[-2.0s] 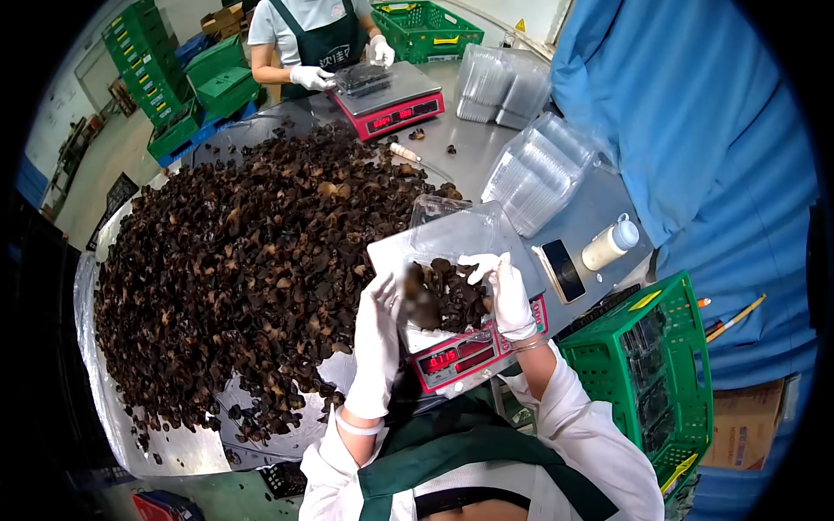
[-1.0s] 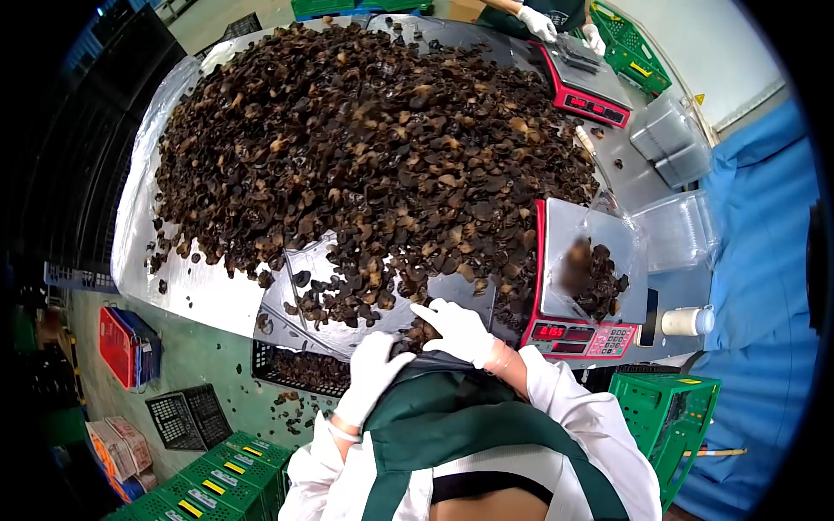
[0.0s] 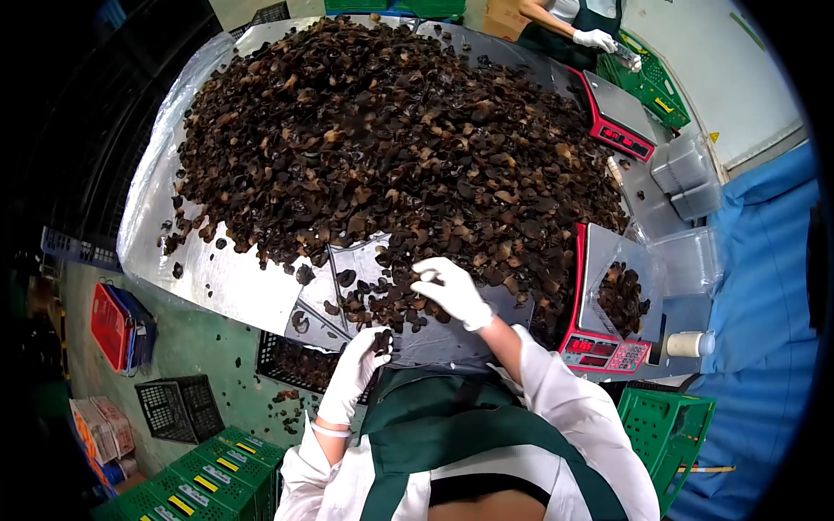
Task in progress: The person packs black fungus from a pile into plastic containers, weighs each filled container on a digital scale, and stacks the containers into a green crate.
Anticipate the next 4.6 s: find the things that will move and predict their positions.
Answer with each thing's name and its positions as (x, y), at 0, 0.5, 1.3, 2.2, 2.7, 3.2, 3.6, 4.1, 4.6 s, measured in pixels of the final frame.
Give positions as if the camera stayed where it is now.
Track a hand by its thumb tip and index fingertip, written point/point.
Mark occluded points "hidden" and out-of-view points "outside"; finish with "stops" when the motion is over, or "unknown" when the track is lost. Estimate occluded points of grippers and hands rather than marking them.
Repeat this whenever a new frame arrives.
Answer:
clear plastic clamshell container: (623, 293) (623, 293) (623, 293) (623, 293) (617, 292) (599, 299) (633, 299) (675, 464) hidden
small bunch of black fungus: (382, 343) (367, 357) (437, 320) (595, 281) (615, 278) hidden hidden hidden hidden
left hand: (371, 336)/(385, 331) (363, 345)/(370, 344) (438, 306)/(442, 307) (599, 265)/(599, 259) (618, 263)/(619, 255) (594, 302)/(591, 304) (618, 320)/(619, 311) (653, 322)/(648, 328) (603, 377)/(602, 381)
right hand: (422, 285)/(419, 274) (459, 289)/(453, 292) (464, 316)/(459, 290) (682, 331)/(684, 323) (672, 298)/(668, 284) (633, 338)/(631, 333) (675, 361)/(671, 361) (686, 479)/(683, 480) (717, 307)/(720, 301)

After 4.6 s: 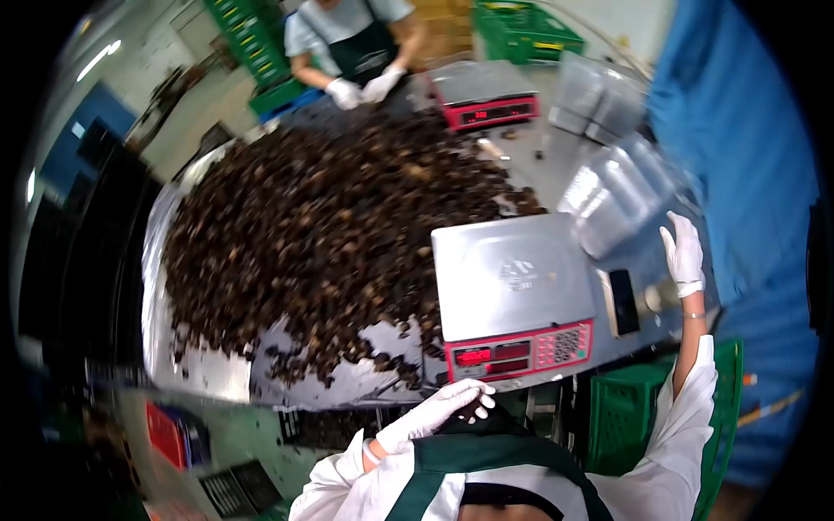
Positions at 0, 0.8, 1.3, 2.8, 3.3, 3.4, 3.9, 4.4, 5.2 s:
clear plastic clamshell container: hidden (565, 208) (485, 277) stops
few black fungus pieces: hidden hidden (359, 361) (386, 366) (434, 319) (475, 304) stops
left hand: (473, 390)/(489, 393) (329, 378)/(329, 373) (351, 381)/(349, 373) (301, 346)/(324, 348) (317, 373)/(323, 364) (309, 375)/(311, 366) (269, 351)/(254, 341) (264, 283)/(242, 274) (315, 286)/(301, 264)
right hand: (666, 232)/(669, 222) (556, 260)/(570, 263) (376, 377)/(382, 356) (392, 346)/(370, 351) (437, 300)/(427, 303) (477, 285)/(472, 286) (357, 300)/(358, 268) (293, 261)/(281, 205) (326, 288)/(318, 262)

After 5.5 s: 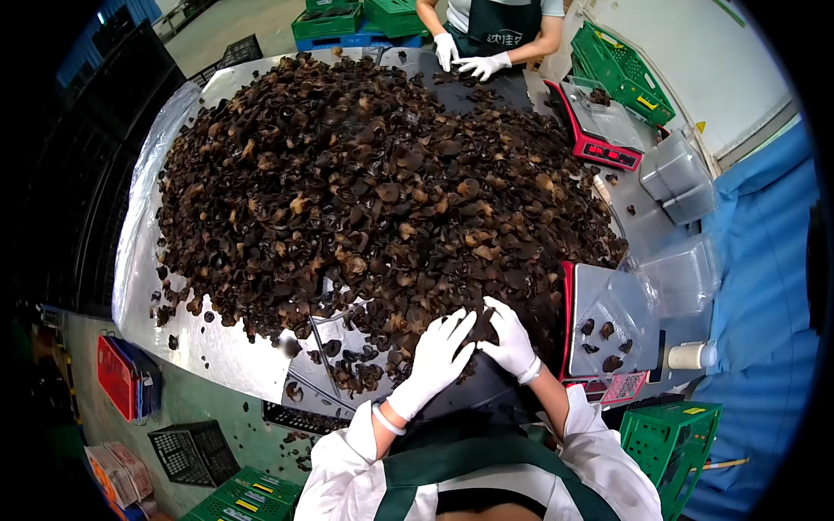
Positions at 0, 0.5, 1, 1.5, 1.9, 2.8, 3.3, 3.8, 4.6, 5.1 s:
handful of black fungus: hidden hidden hidden hidden hidden hidden (421, 393) (418, 385) (599, 333) (626, 341)
handful of black fungus: hidden hidden hidden hidden hidden (463, 394) (458, 376) (491, 364) (643, 349) (647, 340)
left hand: (470, 348)/(470, 316) (429, 396)/(433, 363) (415, 329)/(412, 298) (424, 419)/(426, 402) (425, 419)/(426, 391) (428, 415)/(427, 390) (427, 406)/(425, 389) (401, 369)/(419, 360) (592, 317)/(605, 307) (640, 346)/(637, 326)
right hand: (479, 345)/(481, 307) (454, 385)/(447, 349) (444, 331)/(436, 291) (482, 415)/(472, 397) (462, 420)/(456, 391) (455, 417)/(462, 370) (452, 389)/(442, 366) (499, 354)/(488, 340) (658, 346)/(649, 328) (658, 335)/(647, 321)

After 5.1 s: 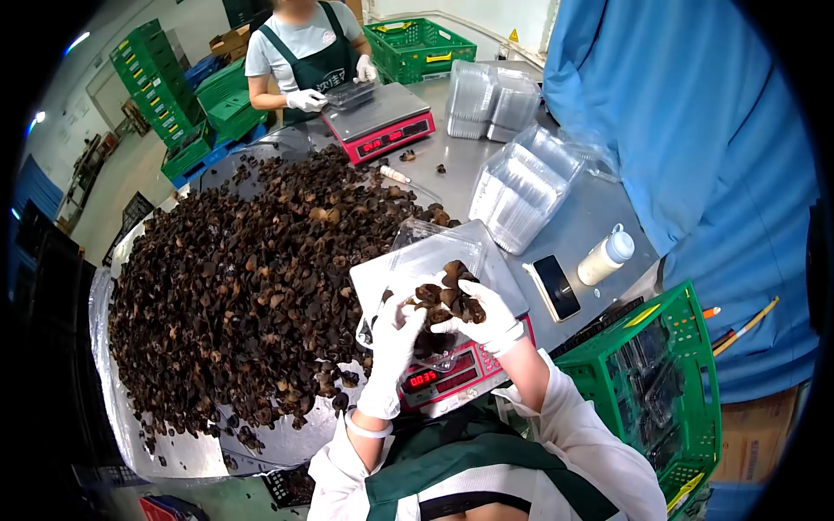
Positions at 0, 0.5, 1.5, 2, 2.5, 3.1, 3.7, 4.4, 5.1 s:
handful of black fungus: (408, 317) (427, 342) hidden hidden hidden hidden hidden hidden hidden
handful of black fungus: (452, 297) (432, 296) (419, 301) (411, 326) (411, 326) (411, 326) (411, 326) (411, 326) hidden
handful of black fungus: hidden hidden hidden hidden hidden hidden (308, 388) (355, 370) (418, 321)
small bunch of black fungus: hidden hidden hidden hidden hidden hidden (270, 395) (285, 371) (373, 319)
left hand: (422, 313)/(413, 294) (398, 321)/(395, 320) (442, 329)/(435, 313) (326, 423)/(321, 417) (272, 437)/(254, 431) (272, 436)/(261, 429) (268, 394)/(261, 386) (274, 374)/(285, 362) (377, 319)/(373, 302)
right hand: (463, 284)/(440, 278) (445, 292)/(431, 283) (444, 316)/(435, 302) (439, 324)/(434, 306) (309, 397)/(297, 377) (294, 436)/(271, 411) (297, 372)/(287, 373) (361, 346)/(337, 338) (512, 283)/(492, 279)

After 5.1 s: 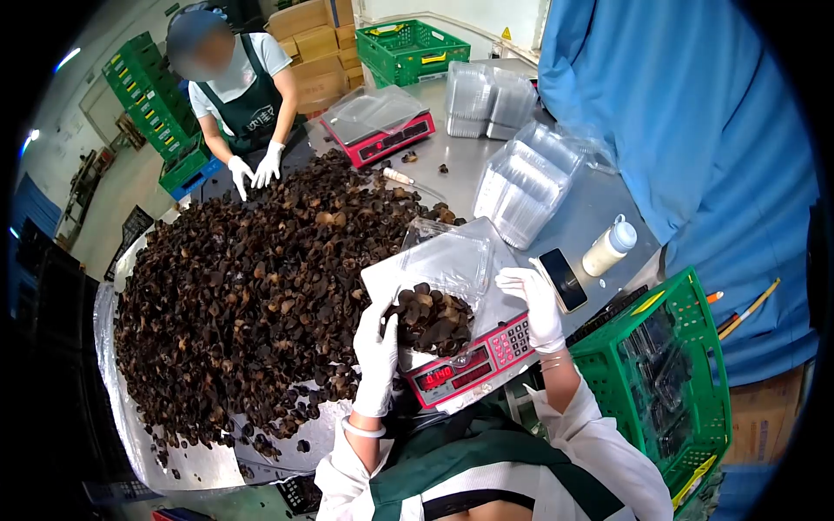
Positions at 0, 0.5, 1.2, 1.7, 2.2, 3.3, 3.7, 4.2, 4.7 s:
small bunch of black fungus: (388, 319) (358, 330) hidden hidden hidden hidden hidden hidden hidden
left hand: (392, 318)/(387, 302) (358, 318)/(352, 314) (293, 366)/(292, 355) (302, 415)/(291, 403) (309, 397)/(308, 389) (346, 395)/(337, 384) (330, 377)/(322, 374) (376, 324)/(377, 310) (378, 337)/(379, 326)
right hand: (523, 276)/(503, 274) (510, 316)/(515, 309) (519, 344)/(517, 344) (470, 333)/(468, 333) (475, 352)/(474, 352) (484, 330)/(482, 327) (443, 268)/(441, 258) (450, 308)/(443, 292) (485, 281)/(488, 256)

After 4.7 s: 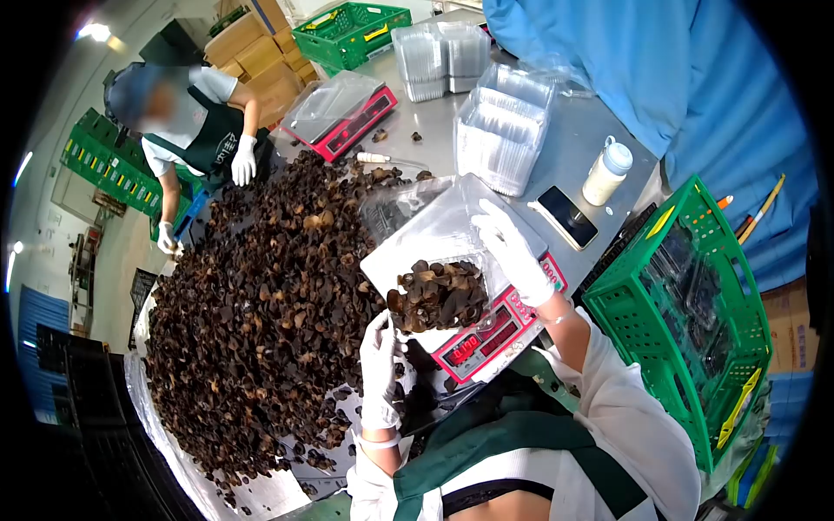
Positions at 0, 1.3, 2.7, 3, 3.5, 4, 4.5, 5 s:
clear plastic clamshell container: (437, 275) (667, 263) hidden hidden hidden hidden hidden hidden
clear plastic clamshell container: hidden hidden (505, 113) (523, 71) (416, 301) stops
small clump of black fungus: hidden hidden hidden hidden (328, 440) (321, 464) (334, 466) (347, 458)
left hand: (392, 327)/(391, 314) (467, 301)/(469, 286) (432, 424)/(429, 413) (377, 454)/(375, 449) (334, 442)/(322, 435) (324, 472)/(320, 448) (324, 473)/(330, 447) (339, 458)/(343, 449)
right hand: (483, 241)/(481, 214) (694, 307)/(725, 262) (513, 144)/(522, 141) (539, 101)/(545, 110) (481, 347)/(476, 330) (403, 405)/(404, 391) (390, 411)/(381, 399) (380, 407)/(368, 392)

